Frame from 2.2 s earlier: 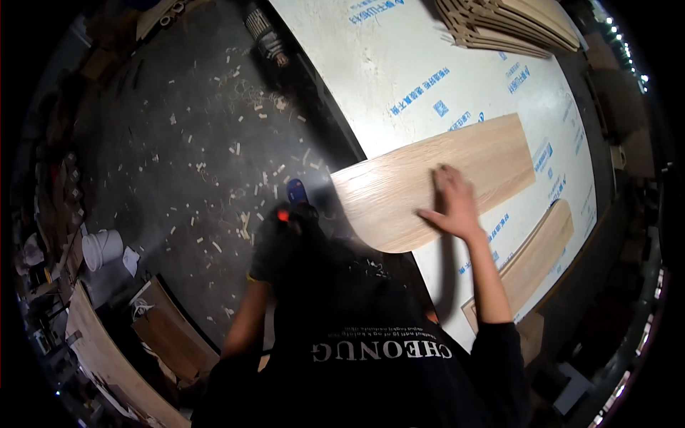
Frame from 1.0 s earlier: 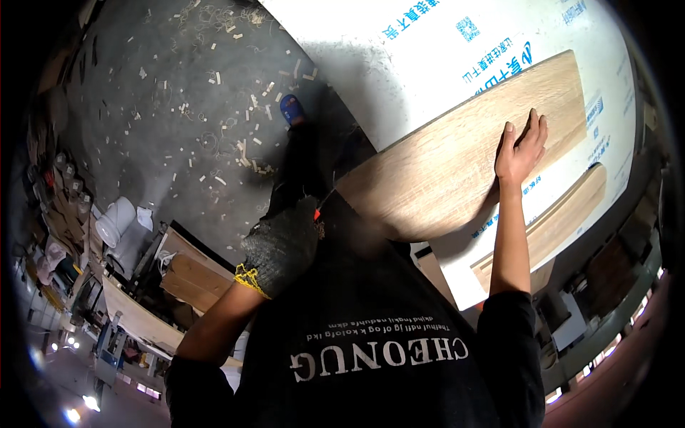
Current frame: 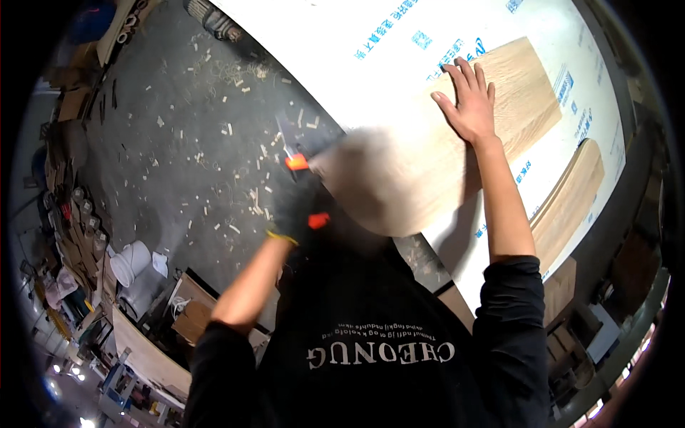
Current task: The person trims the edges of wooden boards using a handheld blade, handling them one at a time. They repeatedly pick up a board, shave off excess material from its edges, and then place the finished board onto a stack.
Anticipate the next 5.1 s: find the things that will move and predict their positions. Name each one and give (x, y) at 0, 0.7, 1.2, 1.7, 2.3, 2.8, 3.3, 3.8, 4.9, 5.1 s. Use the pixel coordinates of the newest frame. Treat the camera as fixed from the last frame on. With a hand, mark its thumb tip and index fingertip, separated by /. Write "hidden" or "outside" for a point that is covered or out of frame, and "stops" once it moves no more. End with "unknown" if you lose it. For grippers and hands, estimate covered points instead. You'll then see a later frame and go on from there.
orange utility knife: (299, 166) (260, 145) (259, 131) (241, 95) (273, 145) (253, 106) (252, 208) (269, 181) hidden hidden
wooden board with rounded corner: (449, 141) (410, 120) (411, 121) (411, 122) (419, 132) (417, 135) (417, 135) (418, 136) (402, 119) (381, 109)
left hand: (312, 170)/(307, 164) (260, 153)/(250, 132) (260, 138)/(249, 121) (244, 94)/(234, 89) (276, 142)/(274, 130) (263, 111)/(264, 101) (293, 208)/(295, 186) (295, 175)/(302, 156) (323, 149)/(318, 144) (275, 93)/(273, 81)
right hand: (438, 95)/(451, 67) (349, 80)/(362, 57) unknown

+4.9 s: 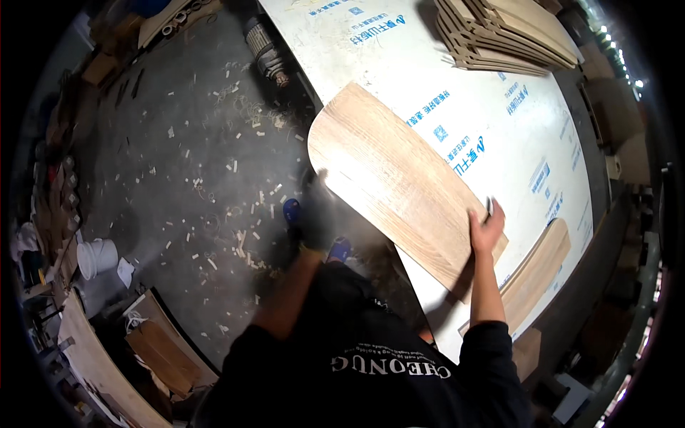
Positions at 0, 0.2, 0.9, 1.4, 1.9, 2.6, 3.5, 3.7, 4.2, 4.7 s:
orange utility knife: hidden hidden (319, 273) (303, 231) (273, 243) (265, 237) (275, 280) (285, 250) (291, 224) (285, 222)
wooden board with rounded corner: (405, 190) (390, 180) (380, 141) (384, 139) (471, 189) (419, 198) (425, 179) (416, 156) (404, 154) (410, 154)
left hand: (333, 206)/(330, 200) (303, 145)/(304, 134) (350, 272)/(353, 265) (308, 186)/(306, 175) (319, 194)/(315, 183) (268, 228)/(274, 224) (289, 293)/(283, 288) (292, 263)/(282, 244) (291, 233)/(281, 215) (285, 234)/(273, 210)
right hand: (465, 213)/(487, 199) (450, 256)/(478, 231) (411, 220)/(435, 195) (346, 218)/(360, 184) (493, 220)/(495, 211) (383, 160)/(400, 158) (313, 235)/(308, 232) (310, 185)/(299, 188) (324, 168)/(299, 167) (321, 168)/(303, 166)

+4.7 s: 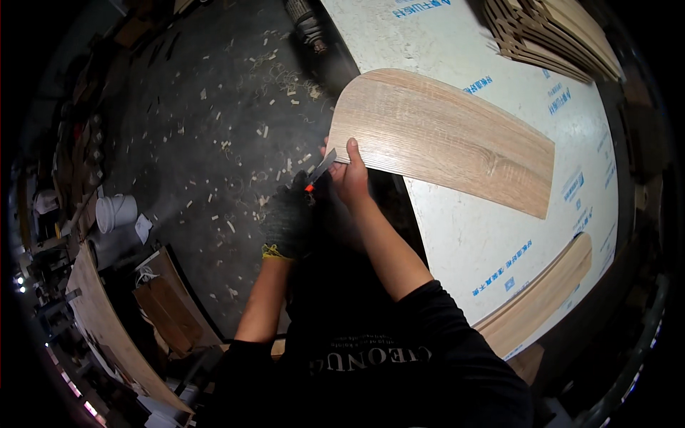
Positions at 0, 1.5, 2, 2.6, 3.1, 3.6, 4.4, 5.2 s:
orange utility knife: (309, 187) (306, 156) (323, 177) (310, 203) (307, 187) (336, 111) (331, 99) (347, 42)
wooden board with rounded corner: (447, 137) (439, 154) (442, 167) (406, 135) (402, 129) (404, 118) (391, 127) (394, 115)
left hand: (308, 199)/(298, 173) (302, 165)/(301, 141) (316, 182)/(320, 160) (306, 211)/(305, 183) (301, 197)/(304, 169) (328, 120)/(332, 100) (321, 108)/(318, 96) (342, 46)/(340, 34)
right hand: (354, 137)/(336, 134) (348, 202)/(340, 195) (375, 252)/(367, 252) (419, 121)/(463, 115) (407, 123)/(456, 110) (405, 124)/(454, 111) (390, 144)/(434, 115) (393, 145)/(433, 118)

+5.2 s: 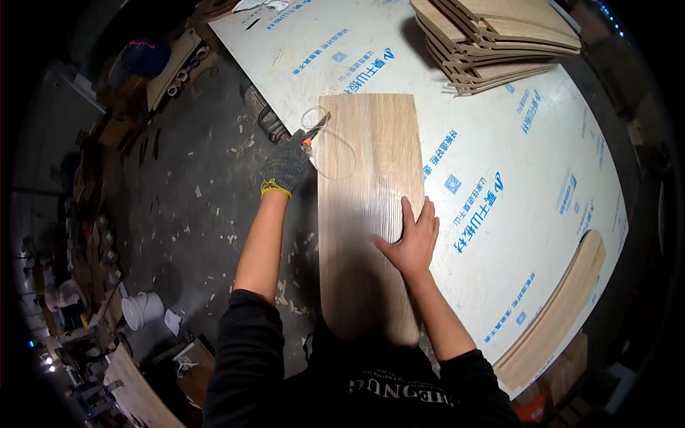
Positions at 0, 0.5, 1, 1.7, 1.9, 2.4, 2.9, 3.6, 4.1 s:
orange utility knife: (307, 141) (306, 123) (227, 163) (323, 280) (324, 252) (297, 185) (302, 166) (303, 206) (344, 308)
wooden board with rounded corner: (370, 209) (368, 209) (360, 201) (389, 244) (400, 243) (398, 247) stops
left hand: (304, 148)/(299, 133) (305, 129)/(298, 118) (245, 149)/(249, 143) (330, 286)/(324, 281) (326, 259)/(325, 248) (290, 195)/(289, 189) (306, 164)/(306, 155) (307, 201)/(304, 186) (344, 294)/(350, 283)
right hand: (376, 237)/(408, 200) (376, 240)/(406, 203) (372, 233)/(407, 196) (417, 263)/(432, 226) (428, 255)/(442, 222) (429, 265)/(441, 231) (433, 264)/(444, 231) (429, 261)/(441, 231) (431, 255)/(442, 225)

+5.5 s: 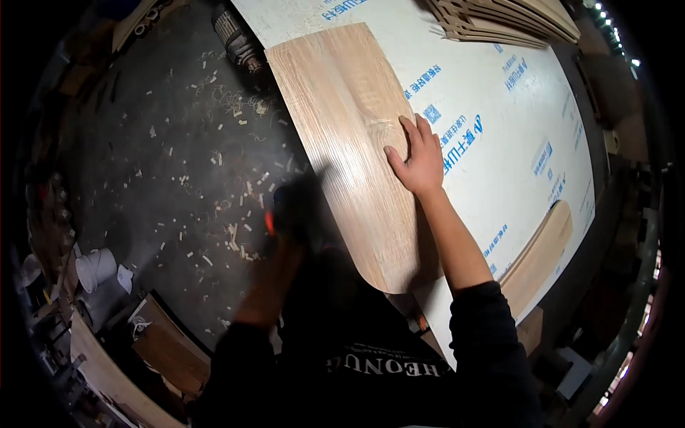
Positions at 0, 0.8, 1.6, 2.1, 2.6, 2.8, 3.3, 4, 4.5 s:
orange utility knife: (294, 199) (324, 204) (302, 201) (283, 218) (293, 301) (267, 248) (304, 299) (334, 303) (267, 333)
wooden board with rounded corner: (356, 152) (420, 207) (416, 212) (408, 190) (400, 191) (385, 167) (386, 167) (396, 169) (384, 158)
left hand: (298, 218)/(302, 202) (361, 200)/(381, 182) (346, 208)/(364, 193) (285, 224)/(298, 204) (290, 293)/(288, 284) (286, 250)/(286, 229) (349, 283)/(345, 269) (376, 298)/(379, 292) (262, 282)/(255, 270)
right hand: (389, 151)/(405, 119) (409, 270)/(439, 244) (399, 263)/(414, 230) (387, 224)/(405, 186) (369, 217)/(381, 174) (384, 202)/(398, 164) (378, 198)/(392, 160) (374, 195)/(390, 157) (272, 189)/(278, 142)

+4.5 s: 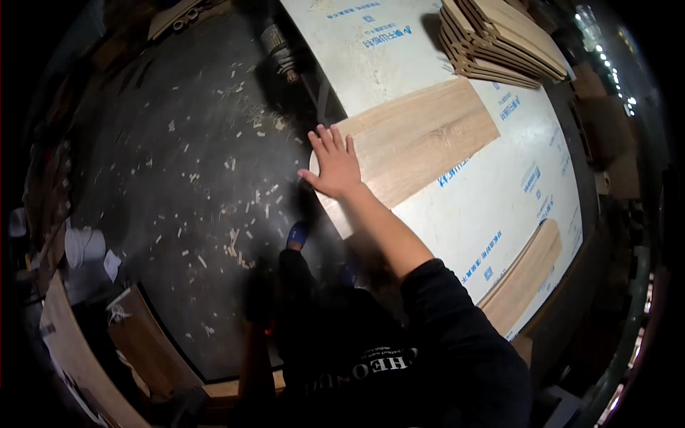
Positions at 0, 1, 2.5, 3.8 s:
orange utility knife: (267, 326) (274, 155) (463, 302) (468, 60)
wooden board with rounded corner: (407, 148) (456, 140) (521, 308) (529, 286)
wooden board with rounded corner: (524, 30) (524, 30) (524, 30) (529, 45)
left hand: (269, 272)/(264, 260) (270, 152)/(282, 134) (455, 336)/(477, 316) (464, 15)/(463, 17)
right hand: (301, 175)/(313, 136) (415, 144)/(437, 132) (496, 274)/(493, 262) (435, 191)/(426, 183)

